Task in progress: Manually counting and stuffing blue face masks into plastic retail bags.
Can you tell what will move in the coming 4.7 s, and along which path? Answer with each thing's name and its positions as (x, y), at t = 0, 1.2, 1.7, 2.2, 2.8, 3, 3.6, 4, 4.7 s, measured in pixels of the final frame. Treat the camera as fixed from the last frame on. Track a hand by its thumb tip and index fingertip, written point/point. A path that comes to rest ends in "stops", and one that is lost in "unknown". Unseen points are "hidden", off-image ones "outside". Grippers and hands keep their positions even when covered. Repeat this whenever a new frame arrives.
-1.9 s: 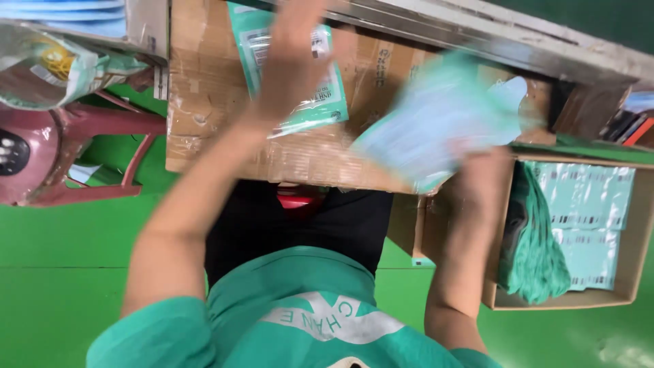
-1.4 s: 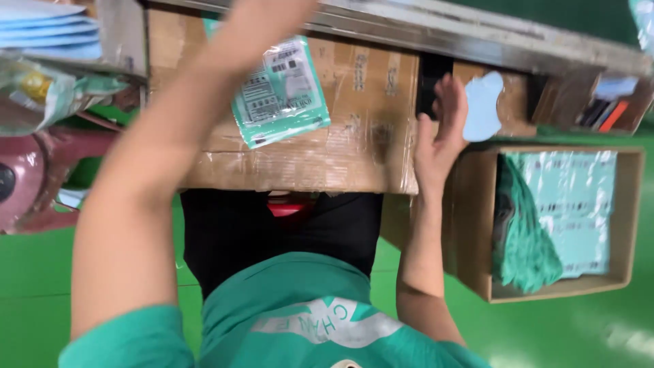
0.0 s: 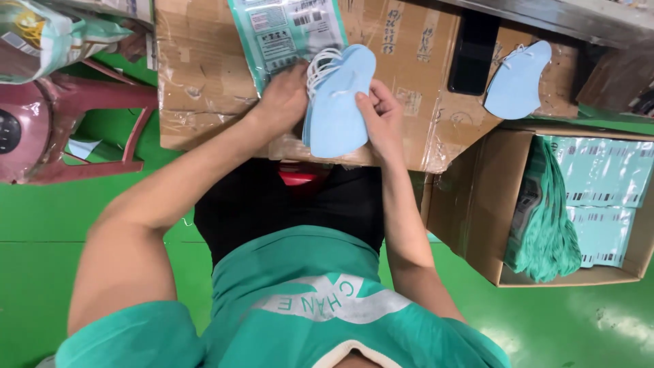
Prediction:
green plastic mask bag: (288, 31) (313, 58) (327, 53) (351, 67) (380, 131) (377, 148) (378, 138) hidden hidden
stack of blue face masks: (339, 102) (343, 114) (362, 103) (364, 68) (371, 141) (371, 155) (372, 144) hidden hidden
left hand: (306, 92)/(311, 79) (334, 99)/(332, 91) (338, 106)/(333, 87) (366, 154)/(368, 142) (340, 110)/(339, 102) (343, 116)/(339, 113) (364, 76)/(356, 55) (410, 46)/(422, 6) (372, 154)/(366, 69)
right hand: (368, 94)/(363, 81) (350, 104)/(363, 99) (371, 99)/(385, 84) (375, 115)/(374, 106) (427, 118)/(433, 106) (428, 116)/(426, 112) (416, 134)/(425, 114) (543, 89)/(558, 59) (367, 139)/(424, 92)

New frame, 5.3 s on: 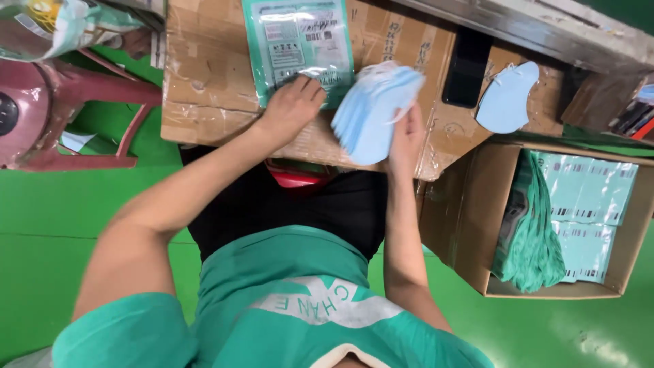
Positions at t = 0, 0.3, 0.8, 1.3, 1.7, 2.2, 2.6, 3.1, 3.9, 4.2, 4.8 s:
green plastic mask bag: (299, 46) (302, 57) (356, 28) (318, 45) (389, 89) (420, 127) (447, 132) hidden hidden hidden hidden
stack of blue face masks: (376, 112) (347, 120) (373, 116) (356, 98) (370, 103) (377, 152) (386, 155) hidden hidden hidden hidden
stack of blue face masks: hidden hidden hidden hidden hidden hidden hidden hidden (418, 121) (395, 127) (371, 114)
left hand: (312, 105)/(318, 94) (330, 108)/(335, 97) (346, 125)/(342, 110) (339, 110)/(332, 97) (376, 152)/(382, 128) (350, 107)/(344, 107) (370, 127)/(368, 119) (366, 33)/outside (392, 142)/(409, 74) (373, 143)/(378, 71) (312, 95)/(318, 84)
right hand: (398, 110)/(398, 96) (363, 110)/(368, 97) (385, 113)/(392, 109) (364, 131)/(358, 121) (386, 133)/(398, 117) (445, 127)/(444, 125) (416, 134)/(421, 130) outside (410, 125)/(444, 105) (379, 134)/(440, 96) (400, 111)/(400, 96)

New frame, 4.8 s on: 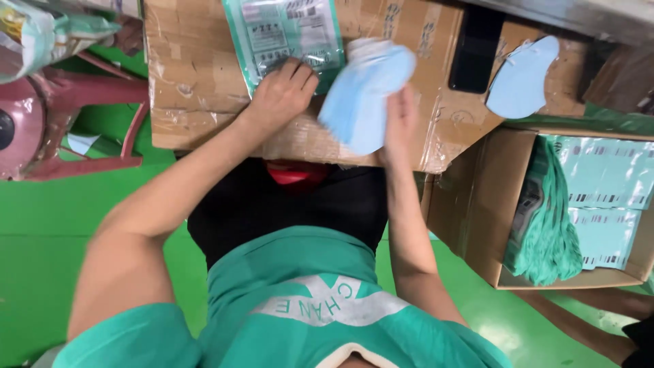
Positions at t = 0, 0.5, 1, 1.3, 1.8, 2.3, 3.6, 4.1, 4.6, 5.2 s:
green plastic mask bag: (286, 36) (314, 52) (330, 53) (308, 44) (383, 74) (411, 64) (444, 161) hidden hidden hidden
stack of blue face masks: (368, 97) (345, 128) (359, 117) (359, 77) (384, 79) (394, 65) (390, 164) hidden hidden hidden
left hand: (304, 83)/(309, 70) (329, 89)/(330, 80) (333, 100)/(332, 86) (342, 98)/(329, 82) (375, 171)/(369, 167) (390, 70)/(397, 47) (402, 137)/(403, 131) unknown
right hand: (398, 92)/(398, 75) (355, 114)/(362, 107) (368, 101)/(391, 78) (378, 116)/(374, 102) (410, 123)/(408, 119) (405, 97)/(412, 91) (408, 158)/(413, 139) unknown

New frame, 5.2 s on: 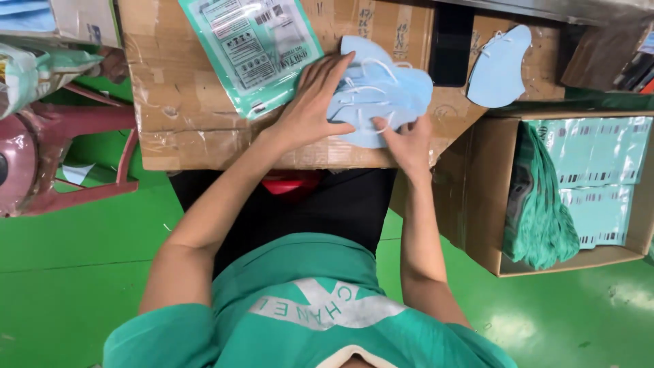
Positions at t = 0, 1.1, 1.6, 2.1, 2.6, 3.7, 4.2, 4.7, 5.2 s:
green plastic mask bag: (253, 49) (253, 49) (253, 49) (211, 36) (317, 1) (590, 119) (631, 107) (582, 80) hidden
stack of blue face masks: (378, 94) (379, 105) (377, 94) (315, 97) (359, 101) (379, 106) (372, 140) (378, 146) hidden
left hand: (352, 132)/(349, 53) (361, 126)/(360, 61) (323, 102)/(318, 73) (284, 93)/(291, 74) (326, 117)/(318, 103) (368, 122)/(381, 97) (342, 90)/(348, 83) (374, 124)/(376, 117) outside
right hand: (373, 122)/(403, 85) (370, 138)/(449, 70) (397, 99)/(404, 79) (330, 88)/(335, 68) (372, 100)/(381, 96) (386, 125)/(405, 103) (432, 103)/(431, 106) (399, 125)/(400, 124) outside/(651, 194)

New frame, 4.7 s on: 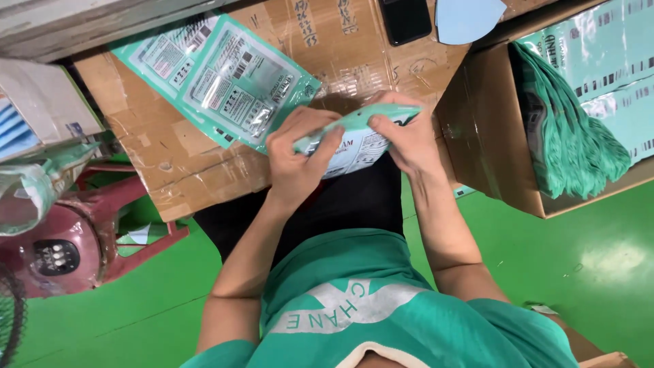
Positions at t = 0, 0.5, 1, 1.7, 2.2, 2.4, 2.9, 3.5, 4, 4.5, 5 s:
green plastic mask bag: (245, 84) (245, 84) (245, 84) (245, 84) (234, 79) (239, 78) (287, 35) (256, 62) (276, 71) (284, 86) (296, 99)
stack of blue face masks: hidden hidden (294, 9) (341, 97) (332, 95) (316, 113) (324, 105) (308, 80) (318, 81) (315, 106) (314, 113)
left hand: (341, 132)/(340, 125) outside (291, 33)/(295, 5) (337, 119)/(310, 69) (279, 111)/(278, 101) (280, 115)/(277, 105) (281, 130)/(264, 120) (288, 107)/(286, 97) (317, 130)/(307, 115) (327, 141)/(315, 123) (329, 144)/(321, 136)
right hand: (374, 119)/(376, 117) outside (342, 63)/outside (333, 120)/(353, 62) (348, 81)/(344, 64) (324, 98)/(323, 80) (327, 91)/(331, 81) (336, 104)/(332, 92) (323, 94)/(343, 61) (311, 83)/(319, 53) (308, 82)/(319, 68)

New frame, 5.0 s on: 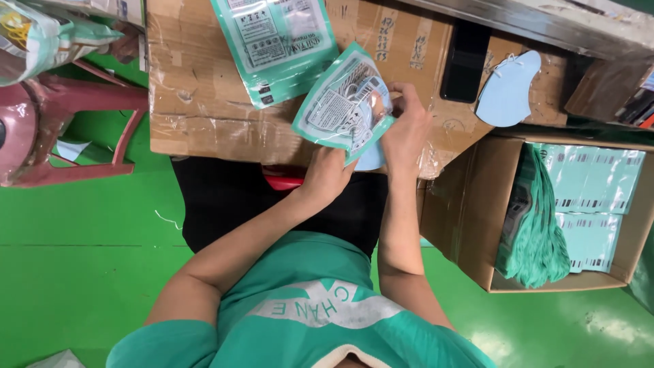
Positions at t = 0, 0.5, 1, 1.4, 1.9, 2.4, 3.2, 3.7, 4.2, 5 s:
green plastic mask bag: (344, 102) (321, 67) (331, 63) (400, 77) (415, 117) (417, 154) (457, 175) hidden hidden hidden
stack of blue face masks: (366, 123) (355, 100) (347, 57) (383, 80) (381, 123) (374, 160) (401, 177) hidden hidden hidden
green plastic mask bag: (276, 43) (276, 43) (276, 43) (276, 43) (276, 43) (276, 43) (276, 43) (276, 43) (276, 43) (296, 38)
stack of blue face masks: hidden hidden hidden hidden hidden hidden hidden hidden (401, 118) (382, 90)
left hand: (357, 156)/(353, 146) (339, 125)/(333, 109) (339, 119)/(341, 109) (360, 134)/(375, 109) (341, 96)/(343, 88) (360, 121)/(357, 115) (437, 104)/(437, 91) (466, 26)/outside (377, 153)/(371, 70) (303, 82)/(311, 68)
right hand: (376, 93)/(391, 87) (360, 133)/(357, 120) (356, 109)/(351, 104) (413, 115)/(419, 94) (440, 131)/(452, 115) (431, 131)/(430, 137) (426, 186)/(438, 159) (544, 179)/(561, 162) (384, 137)/(438, 86) (401, 93)/(399, 78)

